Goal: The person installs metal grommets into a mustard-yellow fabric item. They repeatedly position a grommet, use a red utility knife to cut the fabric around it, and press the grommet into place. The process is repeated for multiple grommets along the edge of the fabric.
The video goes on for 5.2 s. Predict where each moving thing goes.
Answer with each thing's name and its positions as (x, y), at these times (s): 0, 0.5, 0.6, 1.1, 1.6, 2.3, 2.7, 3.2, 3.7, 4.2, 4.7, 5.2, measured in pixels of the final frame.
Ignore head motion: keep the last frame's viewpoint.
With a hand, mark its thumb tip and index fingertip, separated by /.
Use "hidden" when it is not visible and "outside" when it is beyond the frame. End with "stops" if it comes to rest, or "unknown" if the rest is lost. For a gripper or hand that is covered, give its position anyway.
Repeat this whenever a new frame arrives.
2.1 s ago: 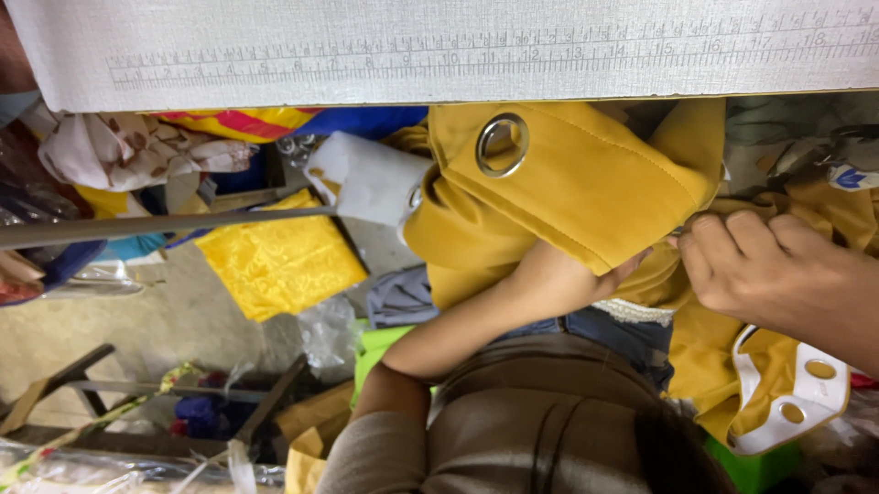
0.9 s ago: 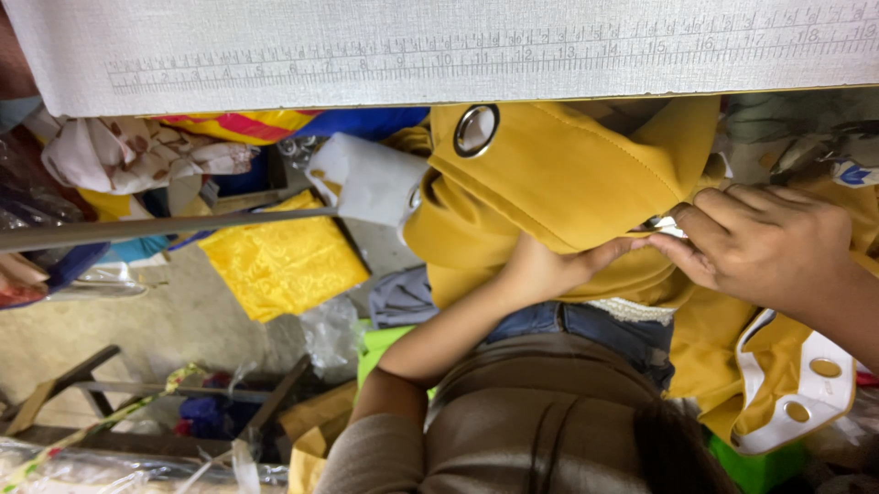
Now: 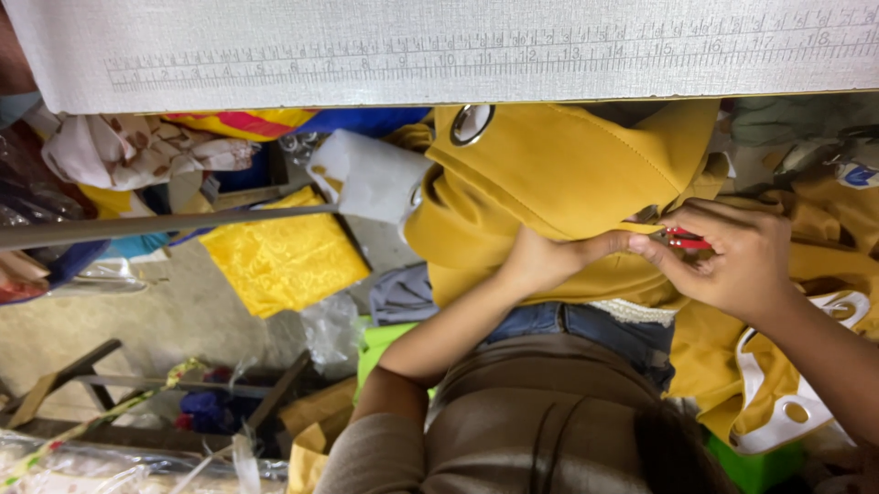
mustard-yellow curtain fabric: (577, 192) (579, 194) (579, 194) (583, 192) (584, 191) (594, 191) (594, 193) (594, 198) (594, 199) (583, 190) (579, 179) (588, 184)
red thread snips: (683, 239) (689, 245) (691, 246) (712, 243) (713, 251) (720, 255) (721, 255) (719, 253) (713, 246) (766, 244) (706, 238) (738, 216)
left hand: (633, 240)/(623, 207) (647, 243)/(632, 205) (646, 241)/(631, 201) (618, 228)/(626, 194) (627, 226)/(635, 203) (647, 227)/(653, 215) (651, 230)/(660, 225) (665, 233)/(671, 227) (667, 232)/(672, 220) (636, 203)/(644, 184) (607, 184)/(626, 203) (627, 204)/(636, 229)
right hand: (639, 243)/(659, 230) (644, 242)/(676, 250) (643, 240)/(672, 248) (662, 242)/(688, 236) (665, 240)/(719, 244) (692, 238)/(745, 247) (698, 230)/(742, 247) (705, 230)/(737, 254) (701, 226)/(728, 256) (734, 222)/(793, 223) (656, 239)/(688, 207) (686, 218)/(679, 228)

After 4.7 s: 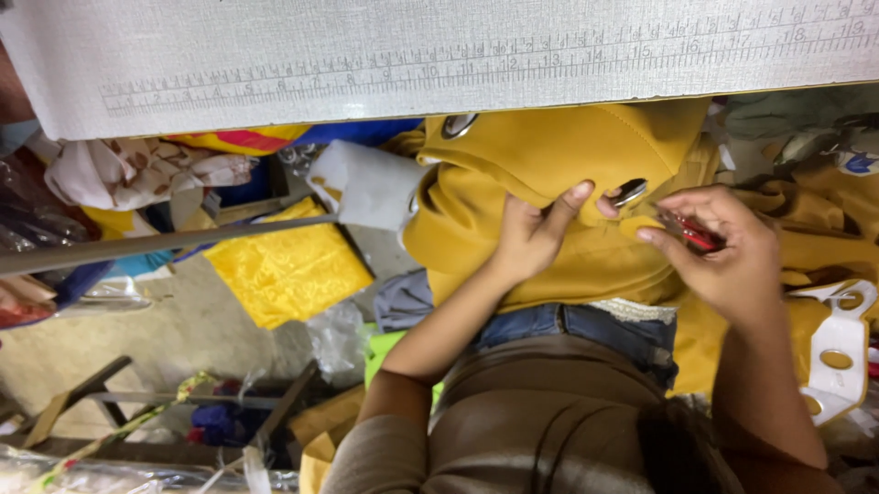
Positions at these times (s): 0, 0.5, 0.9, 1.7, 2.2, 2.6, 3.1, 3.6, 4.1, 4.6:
mustard-yellow curtain fabric: (563, 181) (574, 186) (576, 186) (577, 187) (577, 187) (573, 183) (579, 185) (579, 184) (570, 177) (593, 204)
red thread snips: (694, 233) (723, 210) (729, 204) (727, 203) (717, 193) (723, 197) (722, 184) (719, 185) (698, 209) (651, 221)
left hand: (590, 185)/(611, 202) (610, 204)/(621, 229) (626, 212)/(631, 231) (624, 200)/(631, 226) (627, 201)/(630, 224) (615, 190)/(628, 218) (627, 200)/(637, 221) (626, 198)/(639, 219) (609, 182)/(616, 171) (595, 181)/(559, 188)
right hand: (645, 237)/(675, 204) (672, 215)/(667, 225) (666, 207)/(699, 224) (665, 204)/(689, 214) (654, 198)/(735, 210) (666, 221)/(719, 214) (655, 197)/(748, 201) (656, 196)/(742, 203) (650, 251)/(676, 201) (632, 207)/(644, 196)

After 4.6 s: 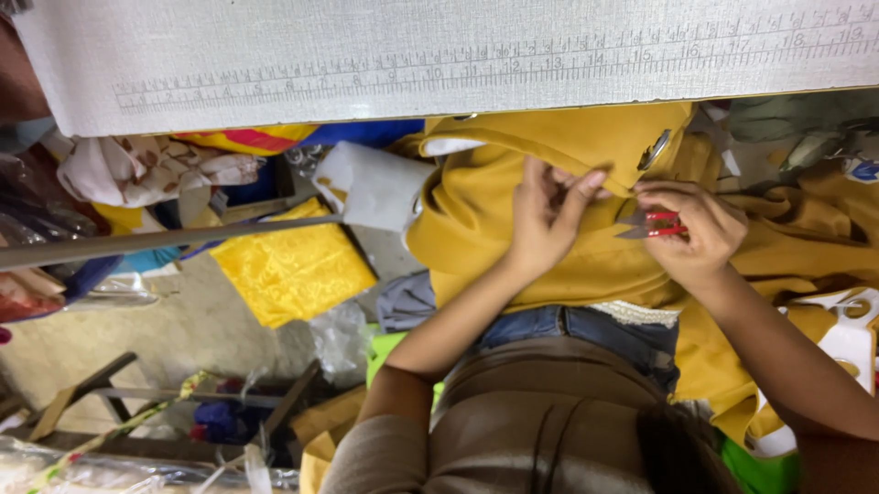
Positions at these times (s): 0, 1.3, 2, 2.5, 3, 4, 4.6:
mustard-yellow curtain fabric: (597, 206) (607, 185) (601, 193) stops
red thread snips: (655, 224) (712, 238) (638, 227) (634, 213) (634, 213) (761, 257) (771, 276)
left hand: (600, 182)/(564, 189) (633, 205)/(596, 157) (610, 205)/(625, 140) (607, 200)/(629, 141) (605, 202)/(632, 142) (566, 211)/(525, 152) (681, 245)/(675, 197)
right hand: (637, 209)/(648, 198) (682, 196)/(686, 194) (634, 221)/(615, 224) (627, 196)/(613, 205) (627, 194)/(615, 204) (762, 215)/(751, 220) (759, 221)/(761, 240)

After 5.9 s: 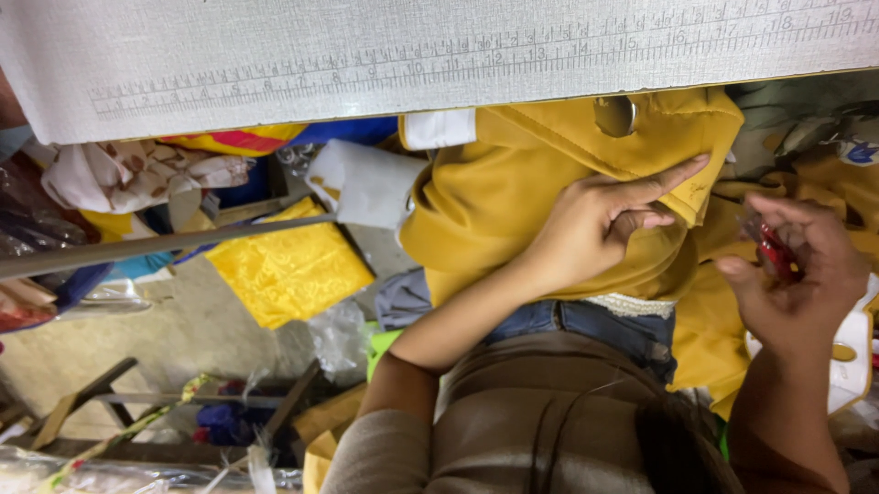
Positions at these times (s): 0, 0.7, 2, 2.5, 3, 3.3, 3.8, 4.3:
mustard-yellow curtain fabric: (570, 176) (572, 177) (582, 204) (566, 201) (560, 201) (572, 202) (574, 232) (568, 226)
red thread snips: (772, 250) (684, 230) (740, 235) hidden hidden hidden hidden hidden
silver grommet ring: hidden hidden hidden hidden (679, 96) (616, 224) (582, 203) (561, 173)
left hand: (635, 216)/(696, 172) (627, 224)/(696, 171) (535, 234)/(558, 210) (507, 194)/(545, 178) (532, 200)/(570, 180) (550, 204)/(565, 198) (572, 216)/(571, 209) (550, 180)/(532, 193)
right hand: (715, 247)/(756, 203) (681, 222)/(677, 235) (680, 250)/(695, 197) unknown

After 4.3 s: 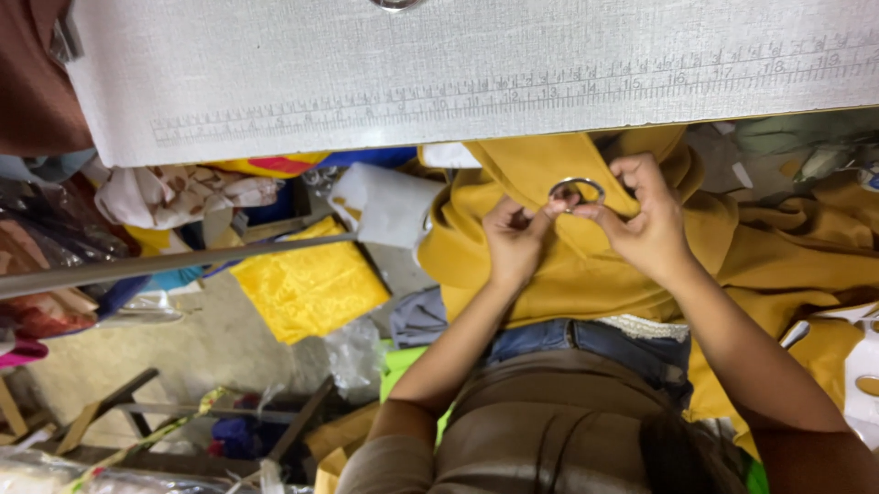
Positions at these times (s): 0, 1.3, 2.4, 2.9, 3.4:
mustard-yellow curtain fabric: (584, 247) (577, 239) (581, 215) (613, 249) (527, 249)
silver grommet ring: (577, 196) (576, 183) (609, 228) (655, 346) (303, 260)
left hand: (567, 203)/(550, 215) (561, 192)/(547, 184) (546, 206)/(617, 205) (580, 397)/(620, 342) (298, 315)/(333, 239)
right hand: (583, 207)/(614, 171) (580, 195)/(612, 172) (640, 300)/(706, 255) outside (637, 294)/(634, 283)

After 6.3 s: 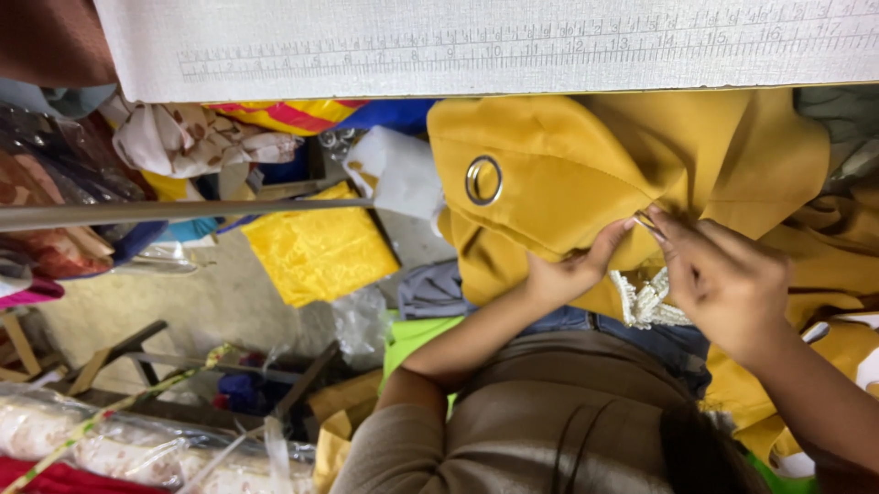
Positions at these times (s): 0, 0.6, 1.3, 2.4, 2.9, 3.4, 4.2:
red thread snips: (654, 231) (711, 244) (724, 243) (732, 248) (721, 249) (696, 255) (702, 238)
silver grommet ring: (483, 180) (492, 181) (496, 182) (513, 183) (520, 181) stops
left hand: (629, 227)/(622, 214) (647, 243)/(642, 222) (655, 251)/(655, 213) (666, 253)/(665, 231) (660, 253)/(662, 225) (654, 260)/(658, 228) (661, 258)/(662, 235)
right hand: (680, 239)/(656, 223) (666, 233)/(663, 257) (670, 241)/(667, 243) (677, 251)/(677, 241) (672, 256)/(685, 241) (661, 258)/(709, 249) (682, 246)/(749, 255)

